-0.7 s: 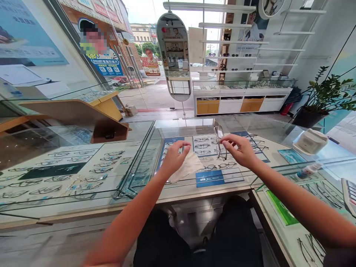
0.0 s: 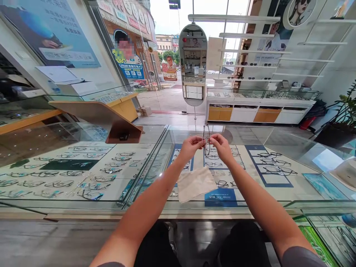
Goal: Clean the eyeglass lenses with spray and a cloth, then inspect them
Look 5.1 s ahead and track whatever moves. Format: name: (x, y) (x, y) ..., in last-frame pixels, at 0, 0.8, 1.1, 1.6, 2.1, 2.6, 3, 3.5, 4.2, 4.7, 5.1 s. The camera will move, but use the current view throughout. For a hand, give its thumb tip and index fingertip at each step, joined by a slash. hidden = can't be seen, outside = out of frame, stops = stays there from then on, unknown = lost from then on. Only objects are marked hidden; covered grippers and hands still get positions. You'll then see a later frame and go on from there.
thin-rimmed eyeglasses: (207, 140) (215, 144) (217, 137) (219, 135) (231, 129) outside outside (289, 122) (208, 139) (213, 138) (215, 137)
small white spray bottle: outside outside outside outside outside outside outside (232, 151) (195, 139) (199, 141) (201, 144)
left hand: (208, 142)/(204, 141) (197, 136)/(195, 137) (199, 139)/(200, 135) (211, 148)/(210, 148) (208, 146)/(208, 135) (307, 198)/(309, 188) outside (236, 143)/(230, 155) (198, 131)/(196, 145) (202, 134)/(196, 147) (208, 139)/(199, 151)
right hand: (210, 138)/(210, 141) (218, 144)/(220, 146) (221, 137)/(221, 140) (224, 134)/(222, 137) (237, 131)/(235, 133) outside outside (285, 127)/(280, 128) (207, 141)/(208, 145) (212, 139)/(212, 141) (216, 136)/(214, 138)

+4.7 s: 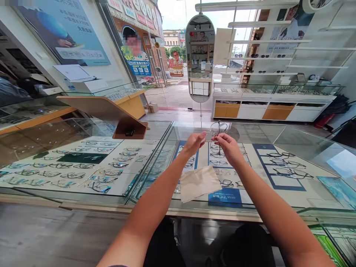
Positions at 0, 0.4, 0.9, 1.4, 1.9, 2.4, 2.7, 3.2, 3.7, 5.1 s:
thin-rimmed eyeglasses: (218, 136) (220, 135) (225, 133) (226, 132) (224, 135) (223, 136) (222, 137) (217, 136) (212, 139) (213, 142)
beige cleaning cloth: (199, 183) (199, 183) (199, 183) (199, 183) (201, 182) (201, 183) (197, 175) (209, 138) (206, 137) (210, 139)
small white spray bottle: (202, 139) (206, 143) (193, 133) stops
left hand: (207, 131)/(200, 145) (212, 137)/(203, 149) (197, 138)/(195, 135) (191, 141)/(187, 134) (185, 174)/(183, 175) (191, 177)/(181, 179) (191, 160)/(183, 163) (207, 130)/(200, 133) (209, 135)/(204, 138) (211, 136)/(209, 136)
right hand: (217, 137)/(217, 139) (221, 133)/(220, 136) (227, 131)/(225, 133) (228, 131)/(225, 132) (226, 133)/(224, 134) (223, 135)/(221, 136) (222, 135)/(220, 137) (220, 135)/(218, 139) (212, 140)/(211, 144) (214, 142)/(211, 145)

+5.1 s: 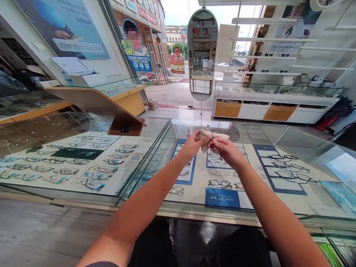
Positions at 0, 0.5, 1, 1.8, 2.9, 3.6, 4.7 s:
thin-rimmed eyeglasses: (212, 142) (213, 143) (210, 145) (210, 145) (221, 133) (216, 136) (215, 139)
beige cleaning cloth: (209, 139) (209, 138) (207, 141) (205, 142) (208, 140) (213, 150) (211, 149)
left hand: (210, 135)/(208, 135) (211, 140)/(211, 137) (208, 133)/(207, 140) (208, 132)/(207, 141) (203, 128)/(205, 134) (217, 141)/(217, 147) (216, 139)/(217, 141)
right hand: (213, 142)/(210, 145) (214, 142)/(210, 145) (210, 146)/(207, 150) (210, 146)/(207, 151) (224, 133)/(221, 134) (216, 138)/(217, 142) (216, 137)/(215, 140)

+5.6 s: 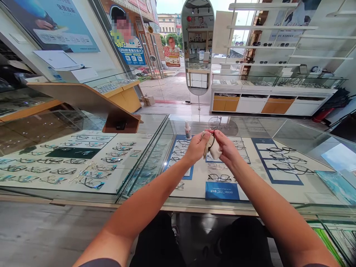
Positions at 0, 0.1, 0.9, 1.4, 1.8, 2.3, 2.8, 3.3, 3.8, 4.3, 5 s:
thin-rimmed eyeglasses: (213, 133) (214, 132) (219, 127) (213, 132) (223, 130) (240, 124) (235, 122) (225, 136) (224, 141) (215, 126) (212, 125)
beige cleaning cloth: (212, 146) (214, 146) (215, 143) (207, 126) (213, 132) (224, 137) (205, 151) (209, 160) stops
left hand: (211, 132)/(215, 137) (214, 135)/(217, 138) (210, 130)/(215, 137) (212, 134)/(219, 132) (219, 143)/(225, 132) (227, 150)/(233, 143) (212, 137)/(211, 143) (216, 143)/(206, 115) (220, 148)/(215, 125) (211, 135)/(197, 118) (208, 130)/(193, 118)
right hand: (214, 131)/(213, 133) (216, 130)/(214, 132) (221, 127)/(219, 130) (211, 134)/(212, 138) (220, 129)/(219, 134) (235, 122)/(233, 128) (236, 121)/(237, 125) (228, 135)/(229, 138) (227, 142)/(229, 146) (227, 132)/(229, 119) (219, 132)/(232, 120)

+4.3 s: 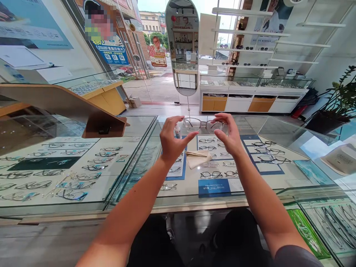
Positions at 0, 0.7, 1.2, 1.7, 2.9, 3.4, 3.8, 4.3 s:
thin-rimmed eyeglasses: (202, 125) (199, 124) (199, 124) (200, 123) (212, 238) (205, 234) (203, 228) (207, 227)
left hand: (199, 133)/(185, 119) (196, 129)/(181, 118) (197, 130)/(181, 118) (197, 132)/(182, 118) (202, 254)/(182, 221) (200, 241)/(186, 223) (198, 239)/(185, 220) (204, 239)/(190, 221)
right hand: (213, 130)/(215, 118) (206, 131)/(218, 118) stops

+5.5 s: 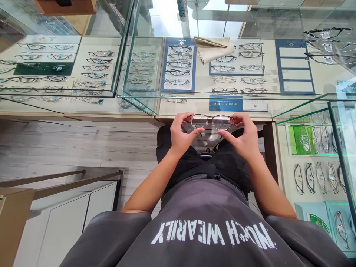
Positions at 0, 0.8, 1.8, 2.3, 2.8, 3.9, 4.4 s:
thin-rimmed eyeglasses: (210, 122) (219, 124) outside outside outside (229, 28) (237, 27)
left hand: (204, 129)/(193, 115) (214, 134)/(197, 116) outside outside outside unknown
right hand: (219, 132)/(229, 120) (228, 136)/(240, 121) unknown

